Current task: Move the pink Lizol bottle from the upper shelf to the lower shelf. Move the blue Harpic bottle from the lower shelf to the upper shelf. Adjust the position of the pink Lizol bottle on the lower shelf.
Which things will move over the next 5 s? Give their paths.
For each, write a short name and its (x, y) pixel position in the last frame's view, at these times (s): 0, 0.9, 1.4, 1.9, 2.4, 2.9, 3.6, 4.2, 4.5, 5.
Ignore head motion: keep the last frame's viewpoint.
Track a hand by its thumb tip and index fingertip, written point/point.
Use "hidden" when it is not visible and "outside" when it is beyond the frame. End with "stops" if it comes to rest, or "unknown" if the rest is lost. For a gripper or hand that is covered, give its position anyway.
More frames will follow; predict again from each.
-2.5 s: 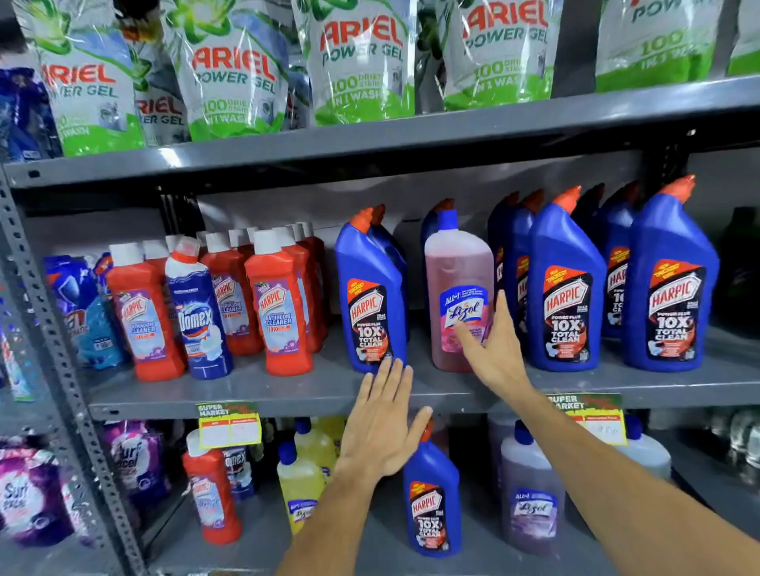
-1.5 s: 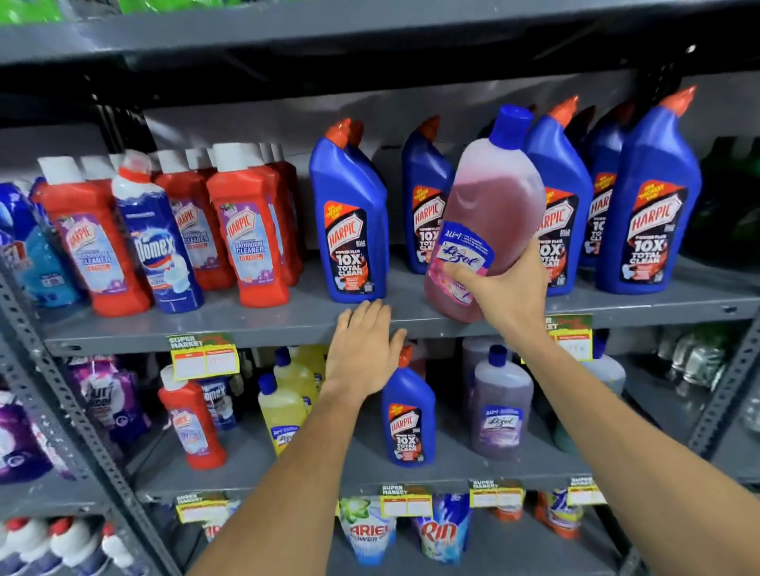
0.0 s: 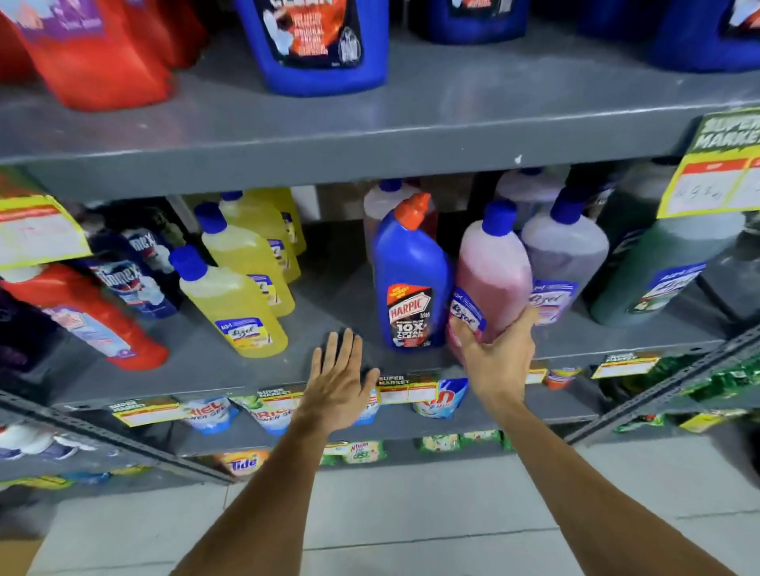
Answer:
blue Harpic bottle: (411, 283) (411, 283) (402, 276) (414, 296) (462, 281) hidden outside outside outside outside
left hand: (373, 368)/(354, 332) (374, 367)/(353, 331) (354, 372)/(332, 336) (354, 372)/(331, 337) (347, 314)/(305, 258) (374, 139)/(306, 45) (366, 134)/(311, 85) (366, 135)/(313, 90) (367, 133)/(315, 88) (372, 130)/(313, 74)
right hand: (455, 322)/(502, 303) (461, 357)/(494, 324) (386, 291)/(433, 223) (412, 337)/(436, 278) (450, 337)/(514, 243) unknown

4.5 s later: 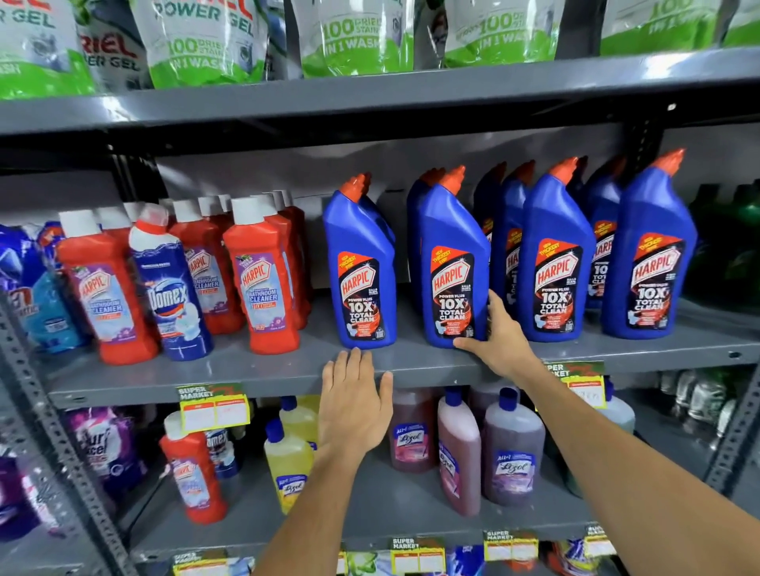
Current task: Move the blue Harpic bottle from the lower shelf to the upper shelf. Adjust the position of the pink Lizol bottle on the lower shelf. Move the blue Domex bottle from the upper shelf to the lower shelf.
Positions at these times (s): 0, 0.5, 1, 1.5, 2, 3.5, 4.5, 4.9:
pink Lizol bottle: (458, 453) (458, 453) (458, 453) (458, 442) (419, 452) (417, 460) stops
blue Harpic bottle: (454, 265) (429, 254) stops
left hand: (386, 372)/(364, 349) (388, 372)/(364, 345) (400, 498)/(379, 455) (377, 539)/(361, 511) (374, 535)/(361, 504) (316, 486)/(287, 452) (142, 389)/(120, 364) (139, 390)/(122, 364)
right hand: (453, 342)/(480, 290) (459, 343)/(491, 293) (454, 465)/(475, 430) (447, 475)/(478, 456) (420, 509)/(430, 464) (381, 489)/(390, 454) (158, 326)/(202, 280) (164, 324)/(198, 283)

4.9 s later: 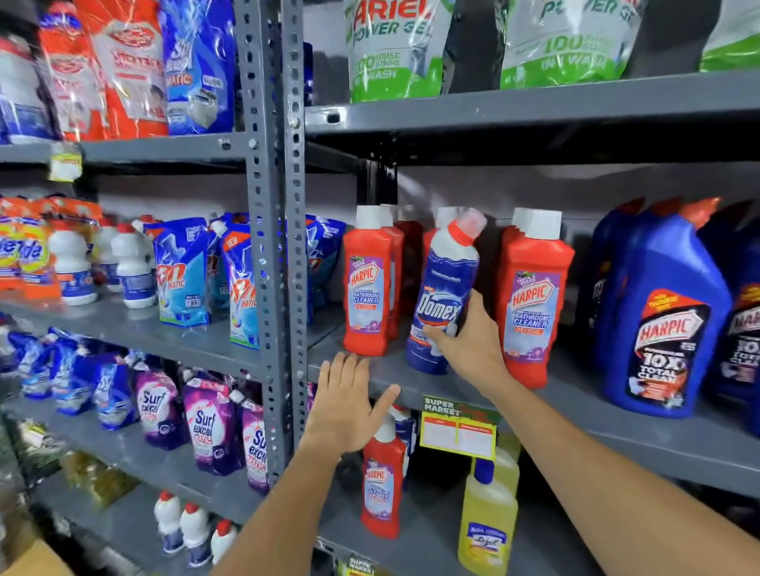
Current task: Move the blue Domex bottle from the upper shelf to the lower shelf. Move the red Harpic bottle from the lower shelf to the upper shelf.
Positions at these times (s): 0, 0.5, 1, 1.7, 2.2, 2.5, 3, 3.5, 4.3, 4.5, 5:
blue Domex bottle: (443, 295) (446, 387) (414, 510) (432, 461) (428, 469) stops
red Harpic bottle: (381, 480) (381, 480) (381, 480) (381, 480) (381, 480) (384, 470) (413, 504) (438, 345) (449, 297) (442, 294) (440, 294)
left hand: (392, 388)/(364, 355) (364, 475)/(335, 432) (363, 550)/(348, 512) (357, 548)/(346, 515) (357, 547)/(346, 513) (356, 548)/(346, 516) (357, 550)/(344, 509) (352, 422)/(329, 381) (372, 380)/(362, 357) stops
right hand: (424, 328)/(455, 293) (418, 427)/(444, 383) (405, 543)/(422, 511) (428, 494)/(450, 470) (393, 520)/(423, 492) (377, 502)/(394, 483) (407, 547)/(421, 514) (425, 395)/(448, 355) (437, 373)/(463, 321) (434, 364)/(457, 323) (434, 360)/(457, 322)

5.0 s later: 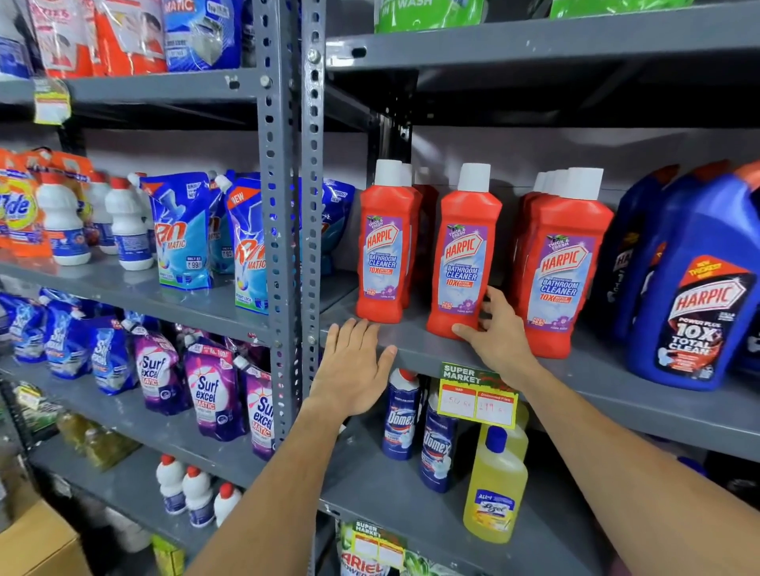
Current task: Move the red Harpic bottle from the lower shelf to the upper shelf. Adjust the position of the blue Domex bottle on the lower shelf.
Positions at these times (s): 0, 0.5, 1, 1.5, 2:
blue Domex bottle: (439, 443) (439, 443) (439, 443) (439, 443) (423, 435)
left hand: (388, 346)/(375, 320) (385, 352)/(367, 314) (376, 483)/(356, 437) (362, 509)/(350, 475) (361, 508)/(350, 478)
right hand: (453, 328)/(477, 289) (446, 327)/(477, 296) (411, 440)/(430, 391) (417, 482)/(448, 441) (416, 466)/(436, 449)

